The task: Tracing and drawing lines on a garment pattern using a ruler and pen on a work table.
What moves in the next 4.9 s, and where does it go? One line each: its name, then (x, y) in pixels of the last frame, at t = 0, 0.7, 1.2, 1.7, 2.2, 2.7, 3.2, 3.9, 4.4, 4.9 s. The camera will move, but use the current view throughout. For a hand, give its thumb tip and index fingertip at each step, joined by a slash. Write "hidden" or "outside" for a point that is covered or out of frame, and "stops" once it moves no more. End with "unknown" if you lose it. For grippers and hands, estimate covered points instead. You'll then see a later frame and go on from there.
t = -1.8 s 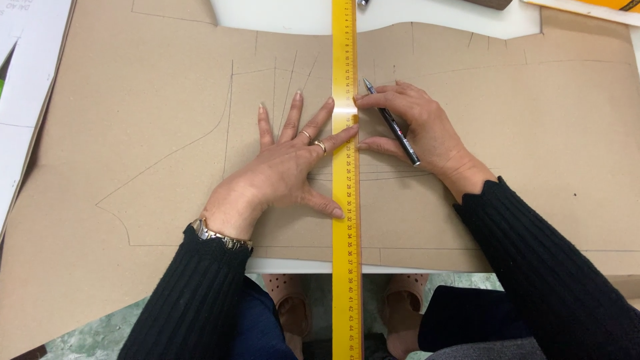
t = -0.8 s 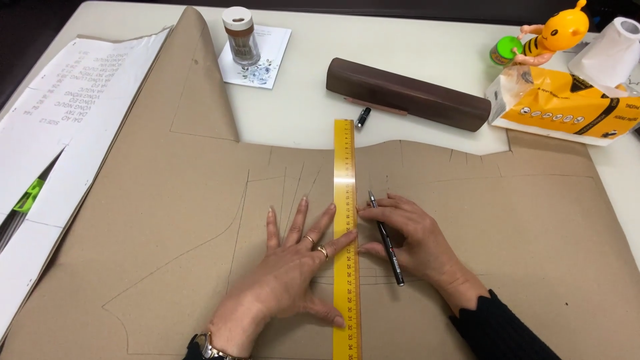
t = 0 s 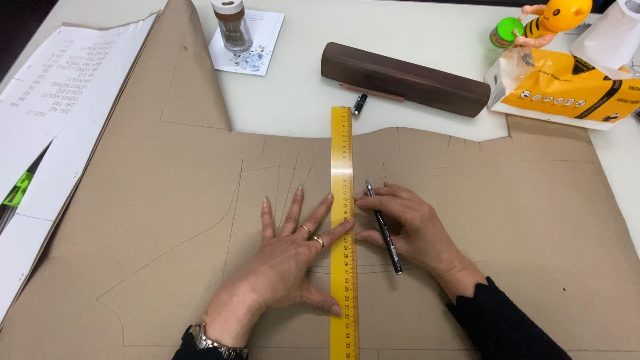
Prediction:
long yellow ruler: (344, 247) (345, 247) (346, 260) (347, 267) (344, 260) (347, 247) (347, 253) (347, 272) (349, 275) (351, 282)
black pen: (385, 228) (385, 228) (387, 226) (387, 227) (409, 211) (403, 183) (389, 181) (397, 245) outside (557, 317)
left hand: (339, 317)/(355, 220) (341, 317)/(357, 221) (344, 316)/(358, 223) (341, 318)/(356, 223) (338, 314)/(354, 220) (345, 316)/(358, 220) (347, 316)/(357, 217) (339, 320)/(353, 221) (352, 321)/(356, 215) (364, 330)/(334, 274)
right hand: (359, 241)/(359, 205) (360, 241)/(360, 205) (362, 240)/(364, 207) (361, 241)/(362, 207) (381, 199)/(378, 181) (376, 183)/(369, 176) (367, 183)/(362, 171) (373, 241)/(361, 231) outside (528, 307)/(504, 285)

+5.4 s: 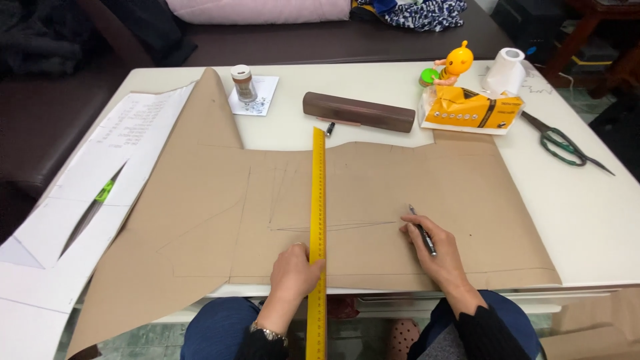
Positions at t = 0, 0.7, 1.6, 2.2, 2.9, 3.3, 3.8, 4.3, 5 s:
long yellow ruler: (318, 238) (278, 213) (225, 187) (227, 191) (230, 191) (233, 188) (325, 225) (331, 296) (306, 290)
black pen: (423, 231) (412, 235) (415, 235) (425, 235) (423, 236) (423, 236) (408, 158) (376, 179) (337, 191)
left hand: (322, 260)/(313, 265) (319, 243)/(312, 245) (225, 204)/(234, 204) (228, 206)/(235, 205) (230, 206)/(236, 203) (243, 208)/(241, 205) (305, 271)/(314, 274) (328, 310)/(328, 312) (311, 287)/(297, 266)
right hand: (410, 227)/(400, 221) (396, 232)/(388, 227) (400, 232)/(391, 228) (411, 229)/(402, 224) (409, 232)/(401, 227) (407, 232)/(400, 227) (391, 160)/(395, 138) (357, 183)/(360, 175) (324, 195)/(315, 195)

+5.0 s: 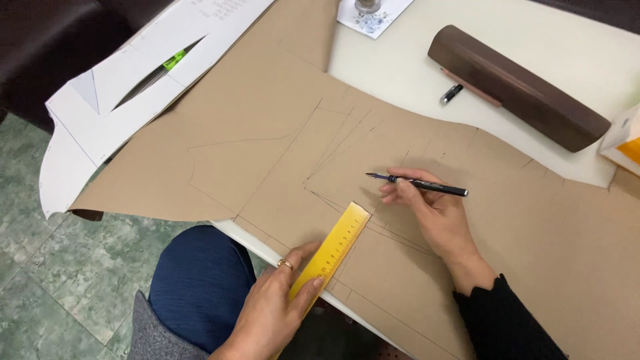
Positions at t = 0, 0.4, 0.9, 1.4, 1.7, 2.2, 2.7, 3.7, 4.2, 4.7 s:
long yellow ruler: (315, 278) (324, 272) (326, 268) (325, 269) (326, 266) (300, 256) (303, 257) (267, 204) (346, 242) (356, 251)
black pen: (418, 184) (432, 193) (430, 194) (429, 195) (428, 195) (428, 194) (428, 194) (441, 188) (401, 267) (389, 268)
left hand: (321, 279)/(321, 244) (319, 282)/(321, 245) (317, 282)/(321, 246) (316, 284)/(319, 246) (317, 283)/(320, 246) (294, 267)/(296, 232) (297, 267)/(300, 231) (166, 133)/(173, 137) (268, 193)/(276, 205) (310, 231)/(313, 213)
right hand: (398, 182)/(387, 173) (400, 199)/(398, 201) (398, 200)/(397, 201) (396, 201)/(393, 202) (397, 202)/(393, 204) (397, 201)/(392, 203) (398, 200)/(393, 202) (420, 175)/(408, 169) (369, 278)/(372, 246) (365, 273)/(360, 250)

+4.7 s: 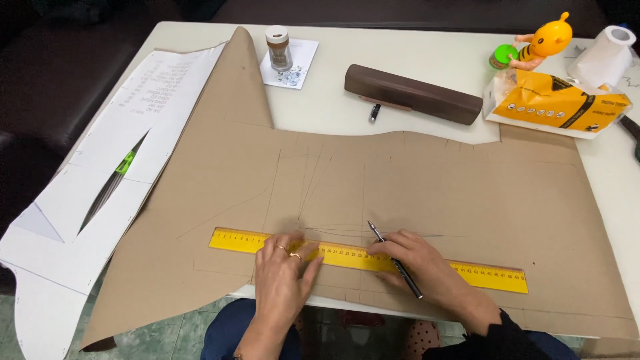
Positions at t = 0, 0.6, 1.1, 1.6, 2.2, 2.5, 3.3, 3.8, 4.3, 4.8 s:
black pen: (395, 260) (396, 260) (398, 260) (399, 259) (396, 252) (396, 252) (401, 259) (408, 254) (440, 228) (446, 224)
left hand: (321, 259)/(316, 244) (329, 264)/(326, 242) (329, 264)/(326, 240) (331, 263)/(328, 242) (330, 262)/(327, 242) (330, 263)/(327, 242) (327, 259)/(327, 244) (331, 266)/(329, 242) stops
right hand: (379, 272)/(367, 256) (379, 268)/(368, 256) (383, 262)/(371, 257) (383, 260)/(372, 258) (383, 254)/(374, 253) (382, 253)/(374, 254) (383, 260)/(372, 258) (388, 253)/(382, 250) (424, 224)/(415, 215) (429, 222)/(421, 210)

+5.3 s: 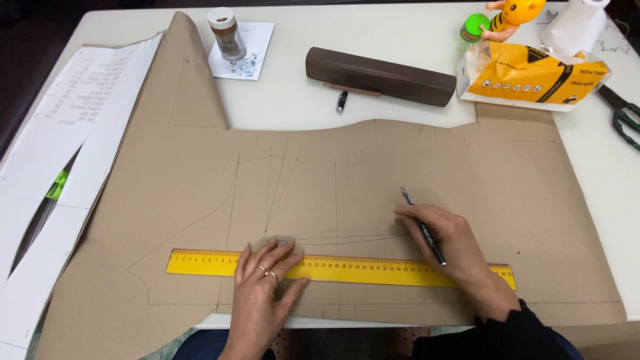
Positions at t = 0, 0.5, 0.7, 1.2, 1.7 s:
black pen: (423, 227) (449, 211) (477, 200) stops
right hand: (404, 226)/(395, 213) (428, 206)/(420, 197) (455, 193)/(447, 185) (458, 192)/(448, 183) (452, 194)/(444, 186)

